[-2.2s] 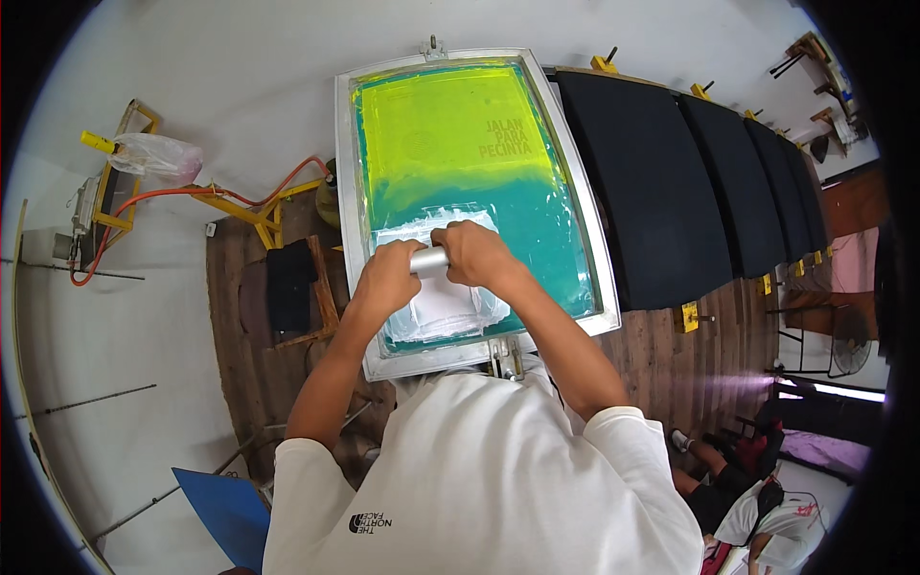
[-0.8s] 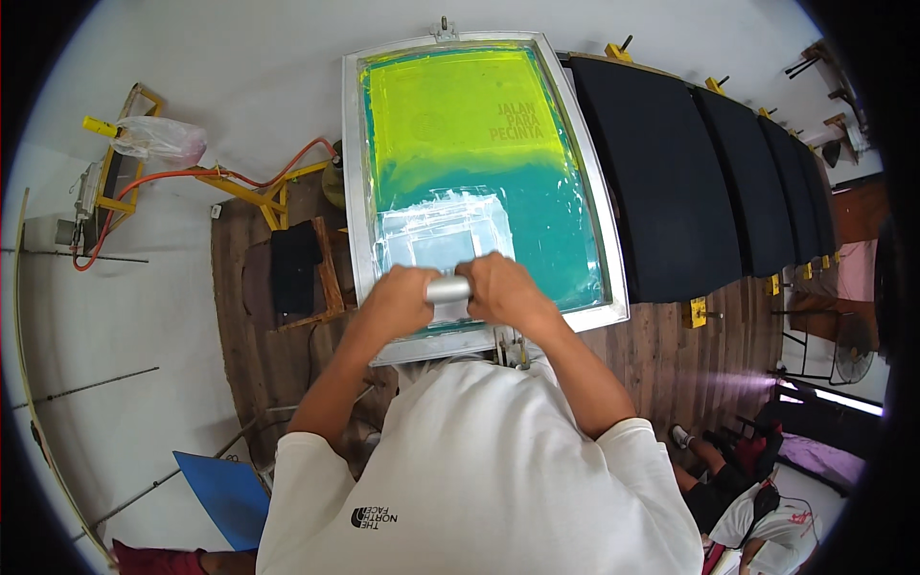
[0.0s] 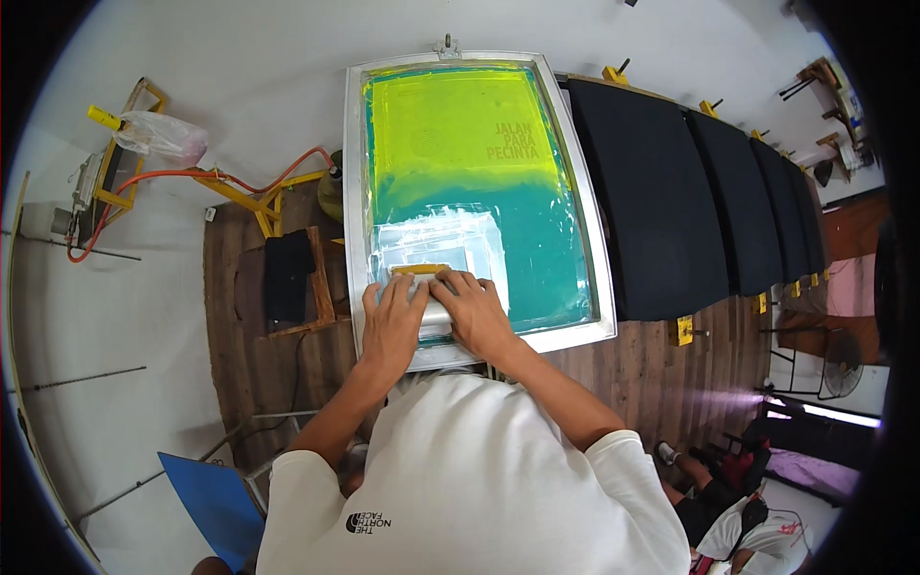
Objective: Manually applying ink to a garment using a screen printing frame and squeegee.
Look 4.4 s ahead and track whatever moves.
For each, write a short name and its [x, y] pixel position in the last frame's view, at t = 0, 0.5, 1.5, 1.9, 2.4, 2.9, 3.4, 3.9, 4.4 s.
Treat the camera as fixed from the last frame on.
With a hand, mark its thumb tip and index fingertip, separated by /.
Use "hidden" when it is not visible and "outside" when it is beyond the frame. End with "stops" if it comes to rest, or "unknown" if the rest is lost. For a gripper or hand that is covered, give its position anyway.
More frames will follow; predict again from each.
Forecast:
aluminum-handled squeegee: [430, 298] [437, 281] [445, 321] [417, 273] [445, 321] [459, 300] [432, 280] [440, 271] [447, 329]
left hand: [408, 311]/[422, 285] [410, 294]/[431, 264] [419, 336]/[436, 310] [398, 287]/[413, 263] [426, 348]/[429, 315] [434, 306]/[453, 285] [410, 287]/[428, 266] [417, 281]/[436, 257] [423, 348]/[437, 318]
right hand: [458, 314]/[432, 284] [463, 292]/[446, 267] [471, 334]/[455, 312] [445, 284]/[429, 262] [472, 316]/[450, 309] [483, 309]/[470, 288] [461, 284]/[443, 263] [469, 277]/[453, 257] [477, 335]/[455, 314]

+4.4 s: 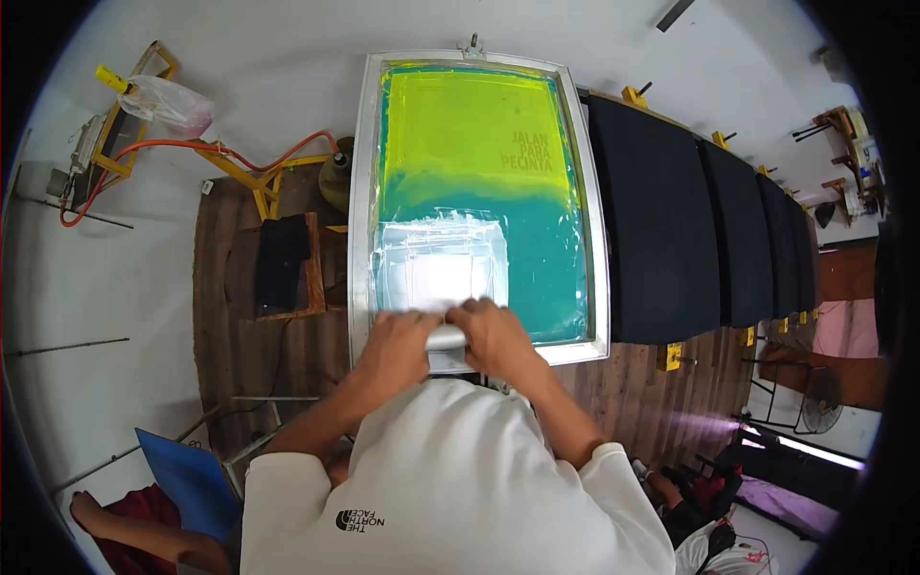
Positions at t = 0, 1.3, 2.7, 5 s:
aluminum-handled squeegee: [444, 335] [437, 322] [438, 289] [434, 306]
left hand: [417, 351]/[435, 322] [410, 339]/[429, 302] [408, 311]/[429, 276] [410, 315]/[430, 283]
right hand: [473, 344]/[454, 321] [462, 332]/[446, 308] [456, 307]/[442, 283] [460, 316]/[444, 288]

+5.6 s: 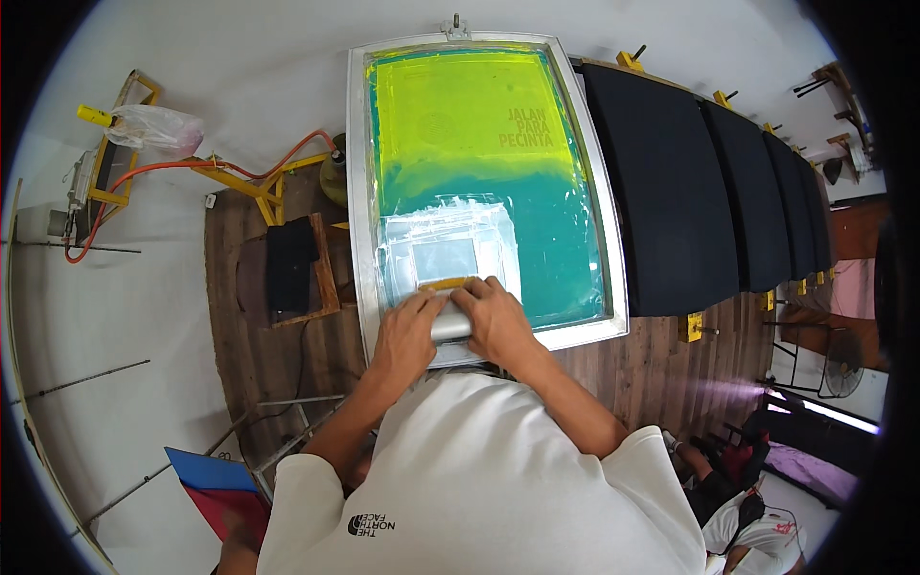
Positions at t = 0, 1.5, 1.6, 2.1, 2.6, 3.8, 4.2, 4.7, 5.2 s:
aluminum-handled squeegee: [450, 313] [437, 271] [437, 276] [448, 324] [453, 337] [443, 325] [440, 323] [452, 326] [458, 331]
left hand: [422, 330]/[442, 299] [413, 278]/[435, 251] [413, 284]/[435, 253] [420, 342]/[444, 308] [424, 362]/[446, 325] [452, 351]/[437, 317] [462, 352]/[433, 313] [477, 355]/[443, 319] [471, 357]/[463, 320]
right hand: [471, 329]/[458, 301] [464, 278]/[454, 253] [464, 283]/[455, 260] [472, 338]/[466, 316] [476, 354]/[467, 330] [499, 375]/[514, 385] [497, 375]/[506, 385] [504, 367]/[504, 379] [507, 366]/[506, 370]

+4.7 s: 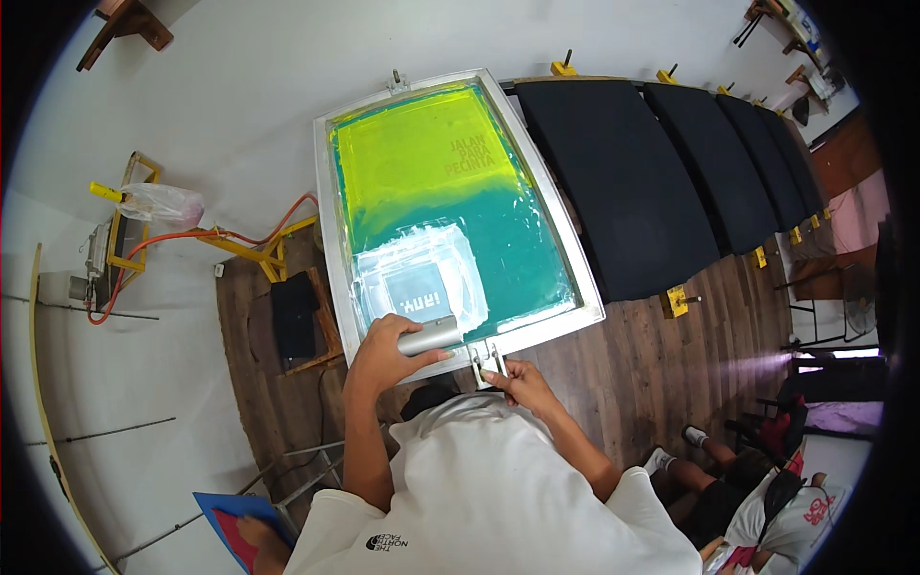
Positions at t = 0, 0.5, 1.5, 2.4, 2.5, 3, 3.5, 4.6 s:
left hand: [446, 360]/[416, 335] [443, 363]/[432, 332] [444, 364]/[432, 333] [443, 362]/[431, 332] [443, 361]/[431, 332] [443, 361]/[431, 333] [443, 360]/[432, 333] [413, 359]/[418, 330]

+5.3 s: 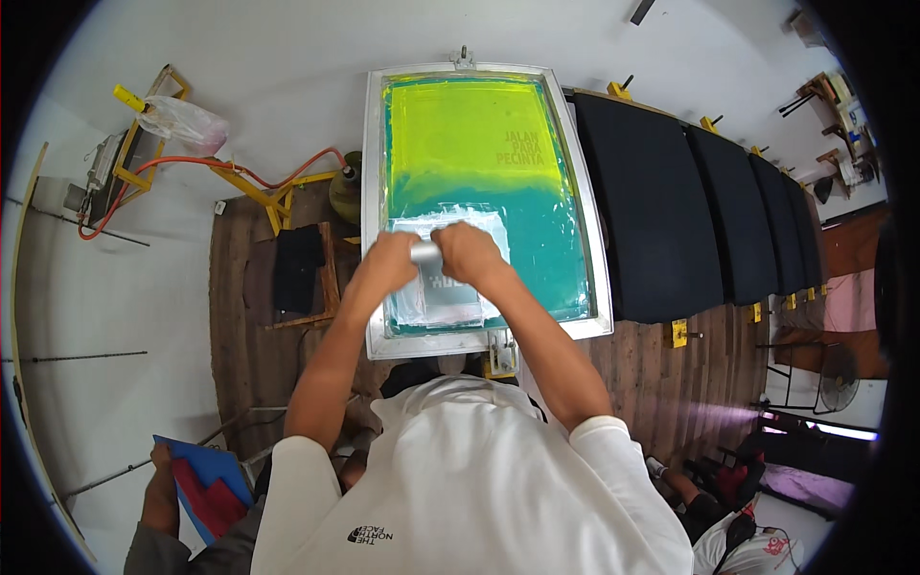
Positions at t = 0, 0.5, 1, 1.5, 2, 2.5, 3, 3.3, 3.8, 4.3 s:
aluminum-handled squeegee: [424, 252] [429, 313] [473, 241] [478, 305] [458, 318] [450, 270] [441, 248] [450, 301] [467, 254] [446, 260]
left hand: [405, 263]/[418, 251] [412, 318]/[423, 295] [451, 250]/[460, 240] [454, 317]/[466, 307] [435, 329]/[450, 306] [432, 275]/[445, 253] [424, 259]/[435, 241] [431, 316]/[443, 290] [446, 262]/[462, 247] [428, 267]/[441, 251]
right hand: [448, 264]/[441, 250] [449, 316]/[439, 301] [492, 253]/[482, 236] [499, 313]/[489, 299] [481, 331]/[467, 304] [470, 271]/[460, 254] [464, 258]/[454, 239] [474, 308]/[461, 289] [489, 260]/[479, 246] [468, 267]/[459, 249]

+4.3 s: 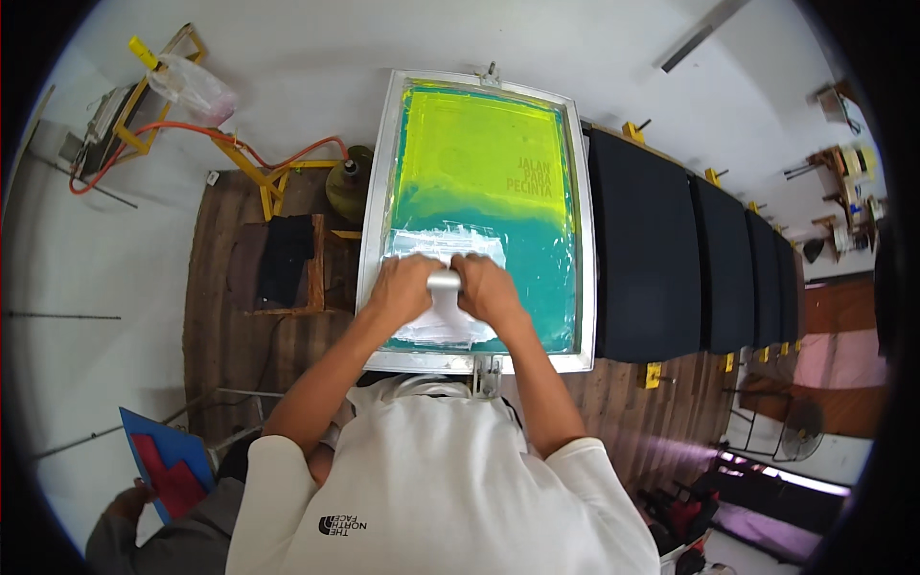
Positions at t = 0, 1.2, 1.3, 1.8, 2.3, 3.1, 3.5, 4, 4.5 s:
aluminum-handled squeegee: [443, 280] [450, 314] [448, 277] [442, 328] [440, 354] [443, 330] [441, 282] [441, 360] [457, 274]
left hand: [424, 285]/[440, 272] [428, 318]/[445, 299] [427, 283]/[445, 262] [420, 336]/[436, 311] [417, 364]/[436, 334] [421, 342]/[439, 313] [419, 295]/[437, 272] [418, 373]/[436, 345] [434, 278]/[453, 259]
right hand: [464, 290]/[458, 272] [471, 319]/[461, 301] [469, 286]/[459, 267] [467, 335]/[451, 315] [462, 362]/[451, 339] [467, 340]/[454, 317] [462, 296]/[453, 275] [467, 374]/[455, 351] [476, 281]/[470, 264]

